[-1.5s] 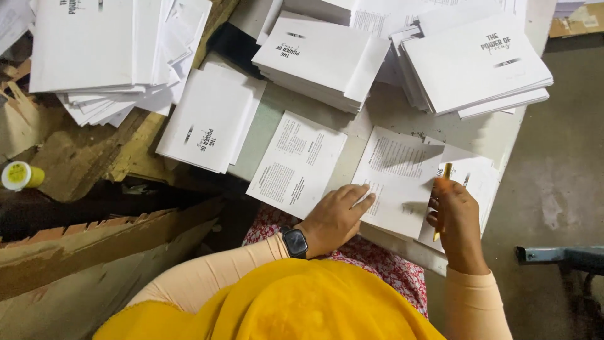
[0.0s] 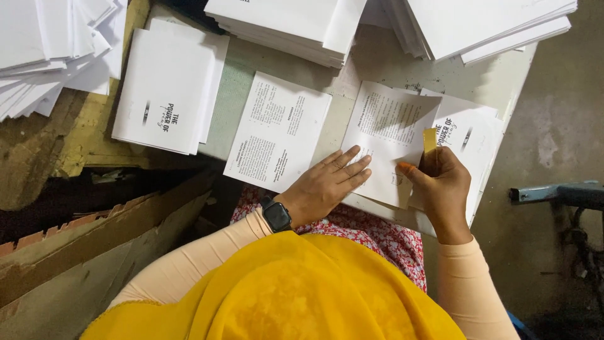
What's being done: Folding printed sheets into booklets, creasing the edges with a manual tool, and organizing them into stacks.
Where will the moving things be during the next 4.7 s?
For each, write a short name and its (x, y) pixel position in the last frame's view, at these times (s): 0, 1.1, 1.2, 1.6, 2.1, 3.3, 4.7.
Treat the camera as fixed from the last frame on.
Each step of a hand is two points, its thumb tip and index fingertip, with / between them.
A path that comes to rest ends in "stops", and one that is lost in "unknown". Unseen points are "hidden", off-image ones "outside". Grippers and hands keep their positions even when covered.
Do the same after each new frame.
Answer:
flat yellowish creasing tool: (429, 156) (427, 153) (426, 152) (426, 151) (428, 152) (346, 143) (335, 203)
bundle of folded printed sheets with title cover: (420, 151) (416, 151) (416, 151) (414, 152) (416, 152) (411, 141) (409, 150)
left hand: (349, 186)/(370, 173) (350, 188)/(367, 174) (355, 189)/(366, 175) (356, 189)/(366, 174) (353, 188)/(367, 173) (354, 193)/(353, 188) (348, 144)/(358, 117)
right hand: (400, 164)/(420, 170) (400, 166)/(417, 170) (398, 166)/(416, 170) (395, 166)/(417, 173) (396, 164)/(416, 169) (356, 137)/(342, 119) (342, 203)/(318, 175)

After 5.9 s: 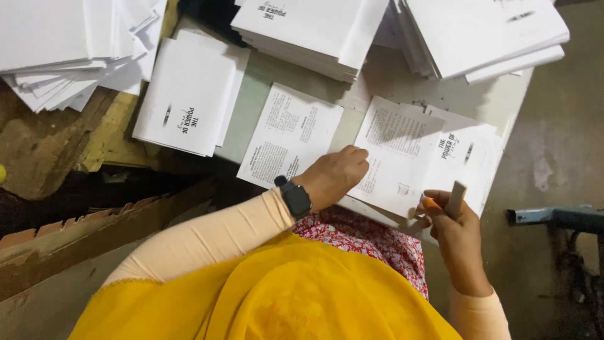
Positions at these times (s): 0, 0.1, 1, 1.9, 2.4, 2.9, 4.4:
flat yellowish creasing tool: (455, 203) (462, 200) (431, 210) (346, 202) (448, 176) (453, 175) (454, 178)
bundle of folded printed sheets with title cover: (422, 162) (426, 162) (434, 164) (423, 161) (433, 168) (430, 162) (433, 161)
left hand: (356, 181)/(362, 167) (365, 201)/(366, 168) (355, 181)/(361, 169) (338, 178)/(331, 174) (350, 186)/(375, 162) (347, 189)/(366, 172) (367, 192)/(397, 190)
right hand: (425, 200)/(426, 194) (424, 198)/(423, 195) (413, 197)/(409, 185) (366, 197)/(342, 183) (433, 178)/(413, 173) (415, 189)/(436, 166) (412, 189)/(430, 175)

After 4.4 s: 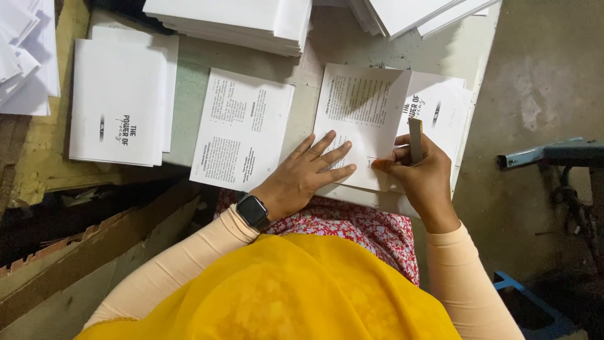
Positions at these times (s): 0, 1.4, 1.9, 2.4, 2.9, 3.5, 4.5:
flat yellowish creasing tool: (416, 145) (342, 139) (331, 80) (318, 124) (350, 152) (393, 189) (508, 170)
bundle of folded printed sheets with title cover: (392, 130) (375, 133) (379, 136) (382, 128) (374, 135) (386, 140) (431, 155)
left hand: (328, 174)/(357, 168) (340, 202)/(346, 184) (346, 194)/(349, 178) (334, 193)/(333, 194) (304, 109)/(318, 103) (326, 153)/(314, 113) (370, 154)/(377, 141)
right hand: (373, 165)/(392, 146) (352, 143)/(343, 137) (334, 83)/(339, 80) (328, 126)/(325, 127) (313, 165)/(313, 168) (381, 172)/(379, 171) (474, 175)/(482, 163)

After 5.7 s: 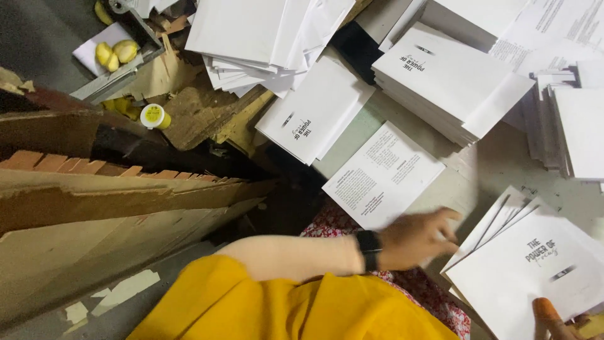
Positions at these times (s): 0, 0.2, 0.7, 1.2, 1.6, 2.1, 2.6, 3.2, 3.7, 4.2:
flat yellowish creasing tool: (580, 319) (572, 314) (580, 320) (585, 322) (583, 323) (566, 309) (538, 253) (531, 289) (544, 280) (538, 272)
bundle of folded printed sheets with title cover: (528, 264) (523, 263) (521, 272) (520, 274) (521, 275) (504, 263) (474, 216) (494, 245) (514, 235) (498, 233)
single folded text sheet: (383, 177) (386, 175) (391, 177) (399, 188) (396, 185) (396, 192) (386, 192) (391, 199) (389, 202) (388, 204)
left hand: (454, 247)/(454, 217) (356, 191)/(352, 177) (345, 189)/(340, 191) (364, 202)/(360, 210) (358, 202)/(348, 195) (355, 205)/(355, 191) (355, 214)/(356, 195) (352, 217)/(354, 200) (351, 222)/(353, 201) (355, 225)/(355, 201)
right hand: (575, 301)/(597, 302) (536, 298)/(566, 298) (526, 300)/(541, 307) (531, 300)/(552, 295) (533, 300)/(551, 295) (521, 290)/(531, 286) (490, 242)/(493, 236) (513, 275)/(499, 276) (506, 284)/(507, 277) (519, 268)/(511, 255)

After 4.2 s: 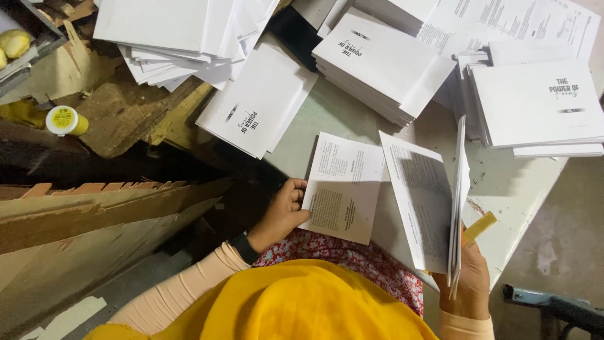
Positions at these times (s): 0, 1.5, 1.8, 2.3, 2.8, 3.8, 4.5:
flat yellowish creasing tool: (472, 232) (465, 206) (459, 206) (447, 201) (450, 224) hidden hidden
bundle of folded printed sheets with title cover: (439, 203) (425, 184) (426, 179) (419, 174) (423, 215) (443, 229) (424, 225)
left hand: (313, 213)/(311, 189) (399, 183)/(391, 155) (398, 180)/(385, 157) (389, 170)/(380, 153) (427, 229)/(423, 209) (433, 226)/(433, 214) (392, 214)/(394, 213)
right hand: (457, 231)/(450, 221) (432, 195)/(477, 161) (420, 192)/(437, 183) (427, 192)/(442, 200) (430, 213)/(423, 193) (430, 221)/(431, 209) (413, 227)/(414, 220)

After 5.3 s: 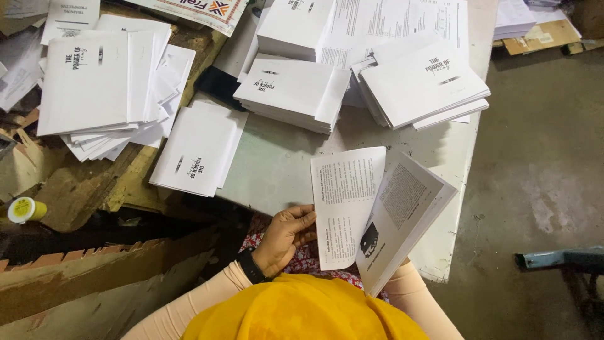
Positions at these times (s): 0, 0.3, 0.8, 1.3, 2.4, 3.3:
bundle of folded printed sheets with title cover: (376, 217) (376, 217) (376, 217) (377, 216) (338, 201) (284, 93)
left hand: (317, 212)/(322, 211) (319, 211)/(325, 209) (319, 214)/(323, 212) (315, 213)/(321, 209) (298, 207)/(298, 201) (273, 113)/(275, 104)
right hand: (374, 218)/(375, 214) (373, 218)/(375, 214) (372, 217)/(375, 215) (367, 207)/(372, 206) (353, 207)/(361, 189) (315, 121)/(325, 124)

